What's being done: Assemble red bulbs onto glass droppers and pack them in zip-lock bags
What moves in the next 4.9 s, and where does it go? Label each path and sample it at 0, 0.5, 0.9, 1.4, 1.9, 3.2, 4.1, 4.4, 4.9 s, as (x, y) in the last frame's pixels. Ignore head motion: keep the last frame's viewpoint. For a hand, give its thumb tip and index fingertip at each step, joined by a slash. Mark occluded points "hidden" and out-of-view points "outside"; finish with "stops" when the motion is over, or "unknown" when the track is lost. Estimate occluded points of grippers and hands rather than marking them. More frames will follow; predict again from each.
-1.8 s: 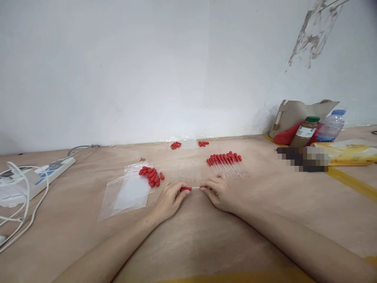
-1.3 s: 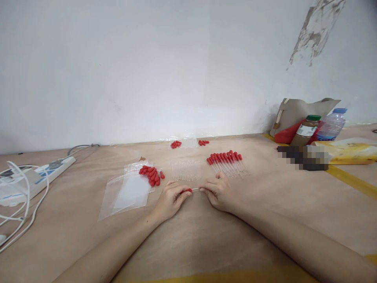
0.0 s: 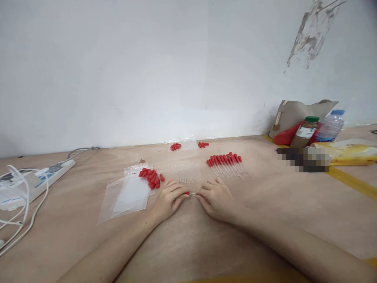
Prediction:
red rubber bulb: (187, 193) (204, 162) stops
clear glass dropper tube: (194, 194) (207, 170) hidden hidden hidden (208, 173) stops
red rubber bulb: hidden hidden hidden hidden hidden (184, 193) (184, 199) (184, 201) (185, 194)
left hand: (188, 195)/(191, 192) (182, 193)/(183, 191) (183, 193)/(184, 195) (183, 194)/(184, 196) (166, 178)/(162, 177) (186, 193)/(189, 195) (190, 201)/(191, 201) (190, 203)/(191, 204) (187, 197)/(191, 196)
right hand: (199, 197)/(200, 201) (209, 166)/(212, 172) (209, 167)/(213, 172) (201, 166)/(204, 167) (199, 167)/(202, 166) (203, 194)/(200, 197) (204, 195)/(200, 200) (200, 198)/(197, 202) (196, 196)/(194, 199)

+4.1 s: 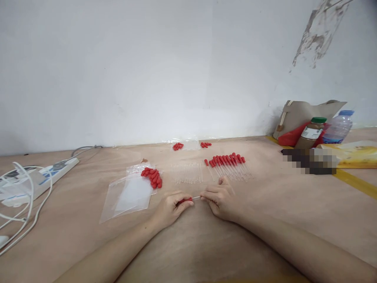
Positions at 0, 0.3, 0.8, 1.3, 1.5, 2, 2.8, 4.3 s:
red rubber bulb: (187, 200) (186, 202) (187, 194) (214, 155) (212, 157) hidden hidden hidden
clear glass dropper tube: (199, 198) (198, 200) (195, 194) (219, 162) hidden hidden hidden hidden
left hand: (192, 202)/(193, 202) (193, 203)/(193, 204) (189, 197)/(193, 196) (184, 196)/(185, 187) (184, 196)/(185, 190) (185, 196)/(185, 192) (153, 168)/(152, 170) (188, 198)/(189, 196)
right hand: (206, 195)/(202, 201) (203, 198)/(200, 203) (198, 197)/(197, 200) (220, 162)/(222, 169) (216, 164)/(218, 169) (215, 165)/(220, 169) (205, 170)/(204, 168) (210, 187)/(207, 188)

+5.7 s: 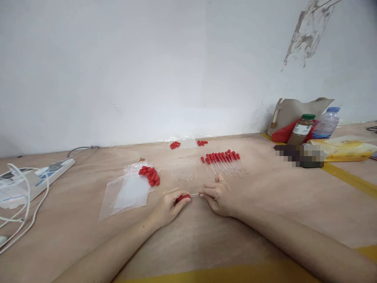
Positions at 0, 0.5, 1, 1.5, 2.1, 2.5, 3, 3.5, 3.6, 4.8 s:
red rubber bulb: (184, 197) (185, 200) (199, 168) (206, 158) hidden hidden hidden hidden hidden hidden
clear glass dropper tube: (197, 195) (196, 198) (207, 176) hidden hidden hidden hidden hidden hidden hidden
red rubber bulb: hidden hidden hidden hidden hidden hidden hidden (158, 174) (165, 176) (186, 189)
clear glass dropper tube: hidden hidden hidden hidden hidden hidden (208, 171) (211, 174) (210, 174) (197, 188)
left hand: (189, 198)/(191, 199) (190, 201)/(193, 201) (182, 192)/(185, 179) (184, 194)/(186, 197) (184, 194)/(186, 197) (184, 194)/(186, 195) (162, 175)/(156, 178) (161, 174)/(157, 178) (167, 176)/(164, 179) (189, 191)/(191, 191)
right hand: (204, 193)/(201, 197) (201, 196)/(201, 202) (212, 180)/(211, 185) (208, 163)/(211, 169) (198, 166)/(202, 169) (196, 167)/(198, 168) (211, 171)/(213, 173) (217, 176)/(216, 179) (217, 176)/(215, 178) (203, 190)/(197, 190)

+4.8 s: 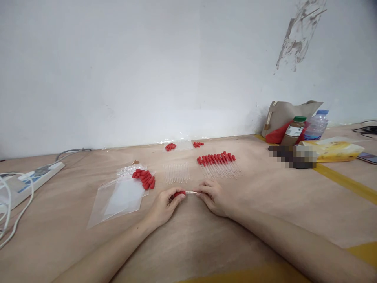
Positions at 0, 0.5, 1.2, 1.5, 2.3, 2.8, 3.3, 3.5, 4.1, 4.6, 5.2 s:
red rubber bulb: (181, 193) (181, 199) (182, 198) (188, 180) (211, 157) (217, 159) hidden hidden hidden hidden hidden
clear glass dropper tube: (192, 192) (193, 197) (191, 198) (198, 186) (213, 163) hidden hidden hidden hidden hidden hidden
red rubber bulb: hidden hidden hidden hidden hidden hidden hidden hidden (152, 179) (175, 185) (180, 191)
clear glass dropper tube: hidden hidden hidden hidden hidden hidden hidden hidden hidden (192, 163) (193, 190)
left hand: (184, 195)/(187, 195) (186, 200)/(188, 202) (185, 200)/(190, 198) (179, 195)/(179, 181) (179, 196)/(181, 196) (179, 196)/(181, 196) (180, 196)/(181, 196) (172, 189)/(171, 190) (154, 179)/(149, 179) (172, 187)/(170, 190) (182, 193)/(185, 193)
right hand: (199, 194)/(192, 193) (201, 196)/(193, 197) (194, 198)/(191, 201) (203, 187)/(200, 190) (213, 164)/(213, 165) (216, 163)/(216, 162) (202, 166)/(201, 166) (191, 168)/(192, 162) (188, 171)/(189, 164) (193, 168)/(192, 166) (201, 190)/(195, 190)

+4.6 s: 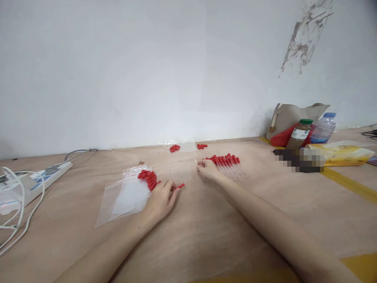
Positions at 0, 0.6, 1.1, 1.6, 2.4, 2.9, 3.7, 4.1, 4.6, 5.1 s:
red rubber bulb: (180, 186) (186, 193) (188, 195) (189, 202) (187, 206) (205, 166) (211, 161) hidden hidden hidden
clear glass dropper tube: (197, 164) (199, 191) (198, 194) (199, 199) (197, 204) (211, 176) hidden hidden hidden hidden
row of clear glass dropper tubes: (180, 174) (180, 174) (180, 174) (180, 174) (180, 174) (180, 174) (180, 174) (185, 175) (185, 171) (189, 169)
left hand: (177, 188)/(176, 191) (187, 194)/(190, 194) (189, 196)/(193, 199) (192, 202)/(194, 204) (192, 206)/(195, 206) (182, 196)/(186, 191) (185, 199)/(191, 196) (179, 181)/(180, 173) (190, 175)/(184, 167) (197, 175)/(196, 169)
right hand: (198, 169)/(196, 167) (207, 192)/(200, 191) (205, 195)/(198, 194) (208, 196)/(198, 197) (200, 203)/(197, 208) (215, 178)/(214, 182) (214, 165)/(217, 171) (199, 173)/(198, 174) (194, 173)/(195, 172) (200, 174)/(200, 170)

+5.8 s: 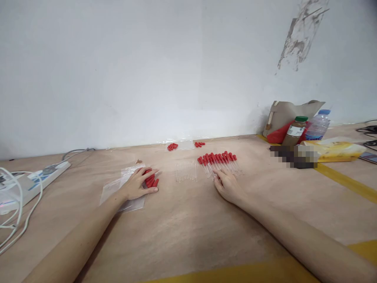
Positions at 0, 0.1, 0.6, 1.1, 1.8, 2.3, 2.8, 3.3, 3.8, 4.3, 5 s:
red rubber bulb: hidden hidden hidden (163, 168) (182, 189) (182, 191) (184, 194) (181, 198) (185, 195) (201, 162) (198, 161)
clear glass dropper tube: (212, 175) (213, 175) (213, 176) (212, 175) (195, 186) (192, 188) (194, 192) (194, 196) (191, 194) (206, 170) hidden
stack of clear zip-lock bags: (121, 192) (123, 191) (131, 191) (133, 193) (134, 197) stops
pile of red rubber bulbs: (150, 179) (152, 177) (159, 176) (158, 175) (154, 175) stops
left hand: (155, 189)/(158, 171) (159, 185)/(161, 174) (169, 180)/(165, 172) (168, 173)/(165, 166) (185, 193)/(185, 190) (186, 193)/(186, 195) (186, 195)/(189, 197) (188, 199)/(189, 200) (185, 198)/(190, 194) (181, 195)/(185, 194) (182, 196)/(185, 197)
right hand: (217, 178)/(212, 175) (217, 178)/(212, 174) (218, 180)/(214, 179) (217, 177)/(216, 180) (200, 186)/(196, 187) (201, 190)/(194, 190) (201, 191)/(194, 192) (202, 194)/(197, 196) (197, 195)/(194, 199) (206, 170)/(210, 177) (200, 166)/(204, 172)

